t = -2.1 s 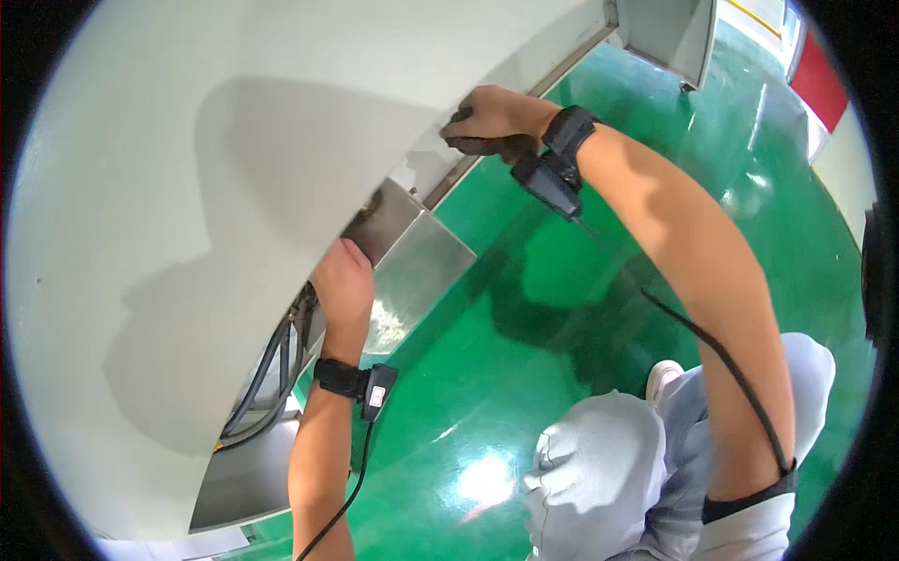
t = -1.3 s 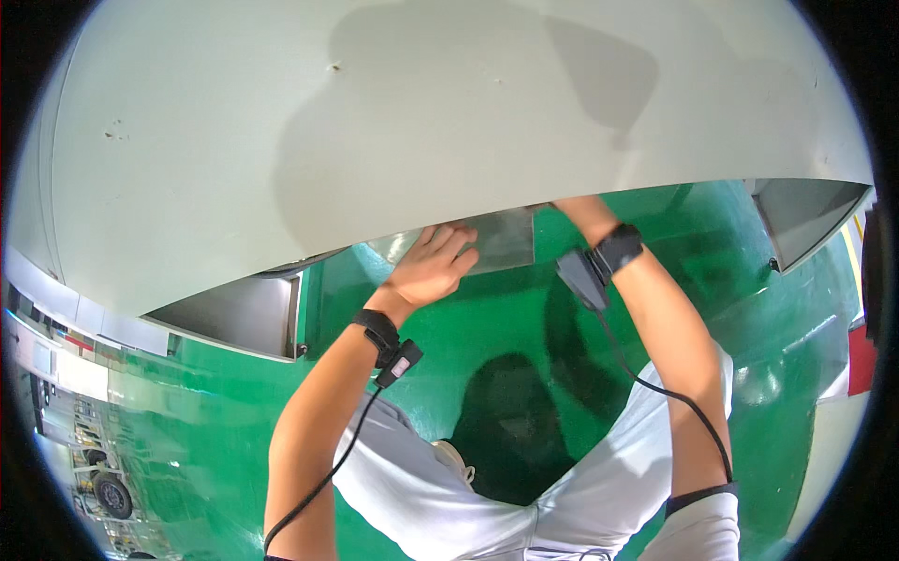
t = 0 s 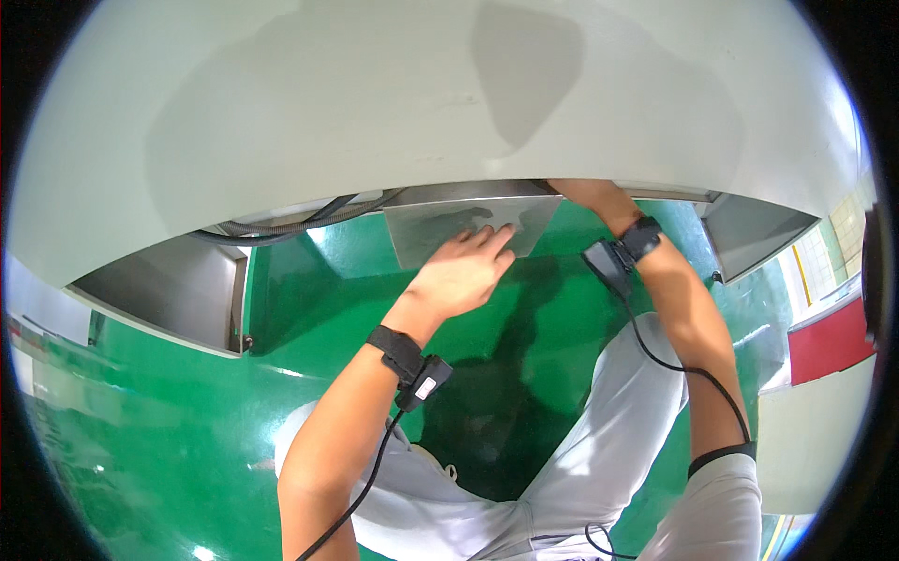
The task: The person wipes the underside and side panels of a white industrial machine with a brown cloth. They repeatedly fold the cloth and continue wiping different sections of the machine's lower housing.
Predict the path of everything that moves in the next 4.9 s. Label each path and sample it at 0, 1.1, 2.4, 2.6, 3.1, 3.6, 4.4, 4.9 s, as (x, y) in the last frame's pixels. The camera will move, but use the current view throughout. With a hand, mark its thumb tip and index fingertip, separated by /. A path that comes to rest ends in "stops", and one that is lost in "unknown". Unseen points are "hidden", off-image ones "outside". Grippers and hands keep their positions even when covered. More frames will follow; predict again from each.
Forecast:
left hand: (494, 274)/(499, 259) (485, 256)/(491, 241) (485, 259)/(490, 245) (459, 266)/(462, 254) (398, 312)/(394, 308) (390, 311)/(390, 310) (433, 299)/(425, 296) (453, 292)/(445, 289)
right hand: (542, 156)/(540, 132) (551, 165)/(546, 143) (473, 129)/(475, 111) (471, 127)/(473, 111) (498, 132)/(498, 118) (417, 160)/(418, 146) (528, 169)/(527, 152) (507, 128)/(504, 108)

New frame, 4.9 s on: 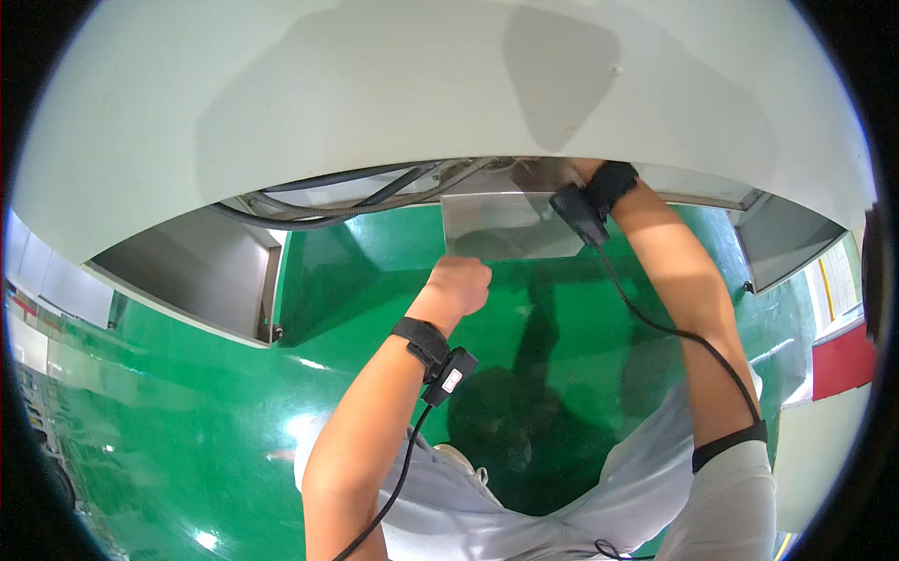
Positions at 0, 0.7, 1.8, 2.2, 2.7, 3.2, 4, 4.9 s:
brown cloth: (541, 175) (619, 244) (650, 261) (701, 277) (707, 357) (724, 357) (754, 366) (691, 362)
left hand: (479, 288)/(471, 285) (556, 255)/(555, 246) (635, 229)/(624, 205) (693, 265)/(684, 264) (692, 345)/(688, 329) (730, 348)/(726, 344) (761, 342)/(752, 337) (677, 353)/(682, 334)
right hand: (537, 126)/(534, 107) (636, 202)/(613, 206) (685, 262)/(672, 246) (730, 281)/(730, 275) (729, 360)/(728, 360) (743, 360)/(733, 356) (766, 371)/(773, 351) (698, 369)/(713, 366)

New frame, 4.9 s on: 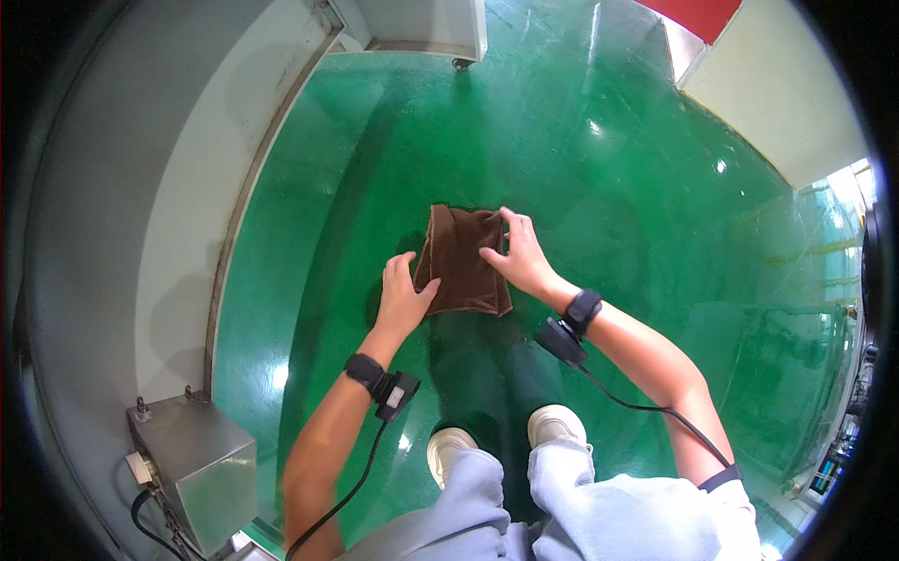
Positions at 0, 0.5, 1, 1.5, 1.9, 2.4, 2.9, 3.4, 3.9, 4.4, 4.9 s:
brown cloth: (465, 261) (473, 279) (486, 294) (344, 152) outside outside outside outside outside outside outside
left hand: (435, 282)/(413, 258) (440, 274)/(428, 268) (465, 298)/(461, 269) (314, 168)/(311, 149) (238, 16)/outside outside outside outside outside outside outside
right hand: (485, 253)/(505, 211) (495, 258)/(484, 253) (533, 257)/(520, 244) (592, 166)/(590, 152) (588, 174)/(590, 147) (594, 182)/(595, 154) (592, 181)/(593, 154) (597, 178)/(599, 152) (595, 179)/(597, 153) (595, 176)/(597, 151) outside

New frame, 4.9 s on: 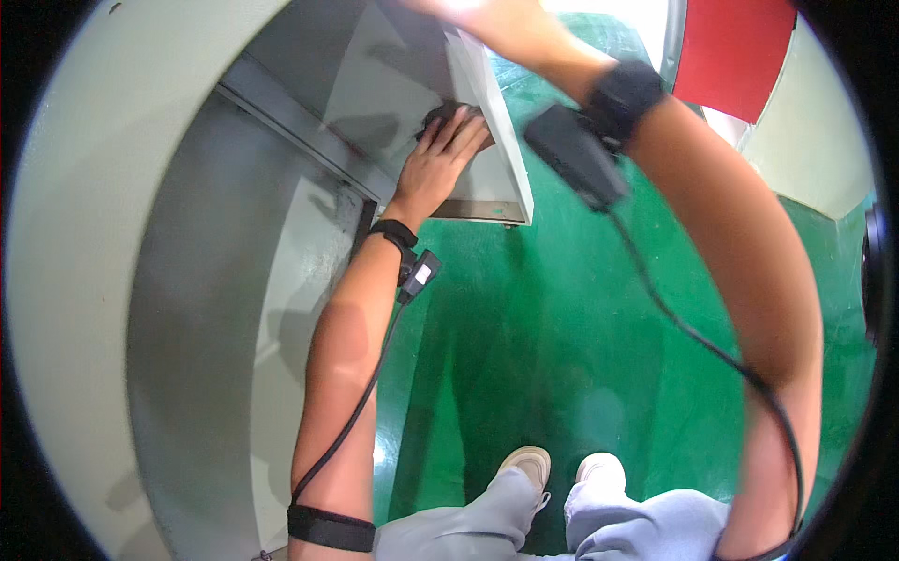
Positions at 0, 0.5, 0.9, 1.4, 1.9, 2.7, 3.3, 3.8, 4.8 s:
brown cloth: (449, 123) (365, 138) (311, 131) (358, 67) (253, 82) (352, 197) (356, 207) (232, 181) (333, 223)
left hand: (452, 158)/(475, 130) (398, 154)/(362, 134) (339, 134)/(305, 123) (388, 97)/(358, 67) (255, 113)/(266, 79) (358, 219)/(363, 193) (364, 242)/(370, 225) (256, 201)/(249, 162) (333, 227)/(332, 218)
right hand: (418, 29)/outside (386, 5)/outside (384, 7)/outside (394, 8)/outside (400, 1)/outside outside outside (401, 2)/outside (390, 5)/outside

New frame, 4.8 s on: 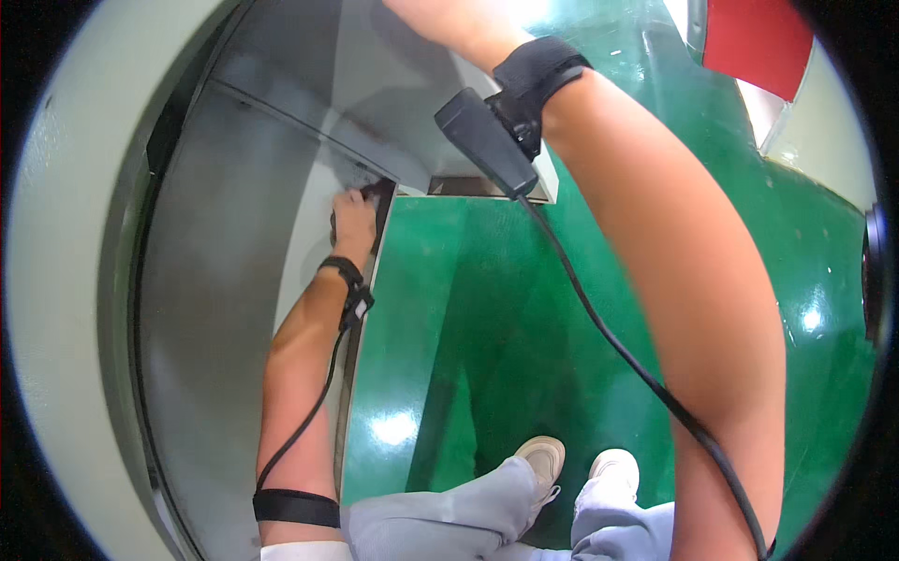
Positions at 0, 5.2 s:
brown cloth: (358, 203) (195, 275)
left hand: (357, 207)/(357, 197) (224, 277)/(206, 251)

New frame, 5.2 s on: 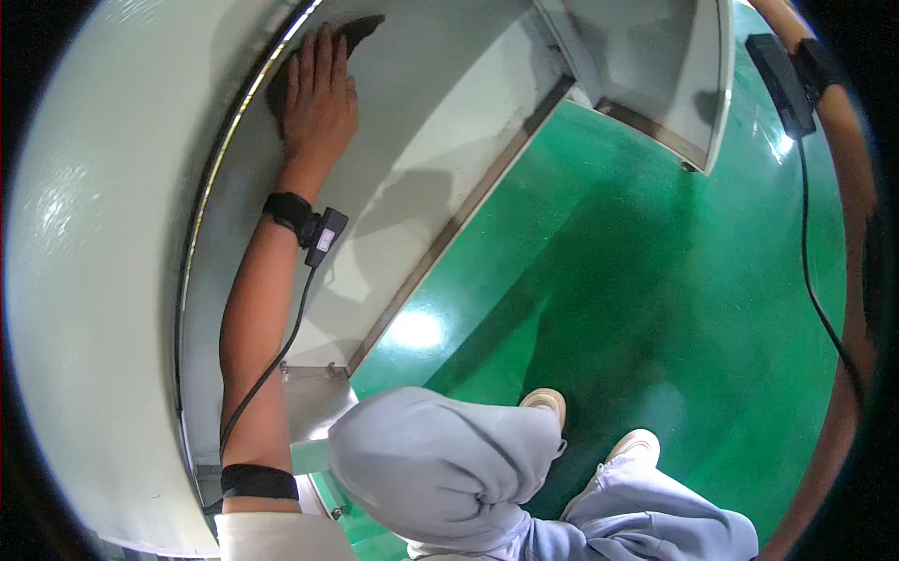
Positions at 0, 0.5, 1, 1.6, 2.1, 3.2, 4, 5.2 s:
brown cloth: (312, 63) (339, 53) (304, 80) outside (488, 53) (511, 41) (502, 38) (426, 73)
left hand: (348, 80)/(341, 40) (347, 86)/(354, 44) (308, 110)/(314, 69) outside (500, 78)/(511, 53) (527, 67)/(526, 49) (522, 57)/(526, 31) (429, 98)/(450, 65)

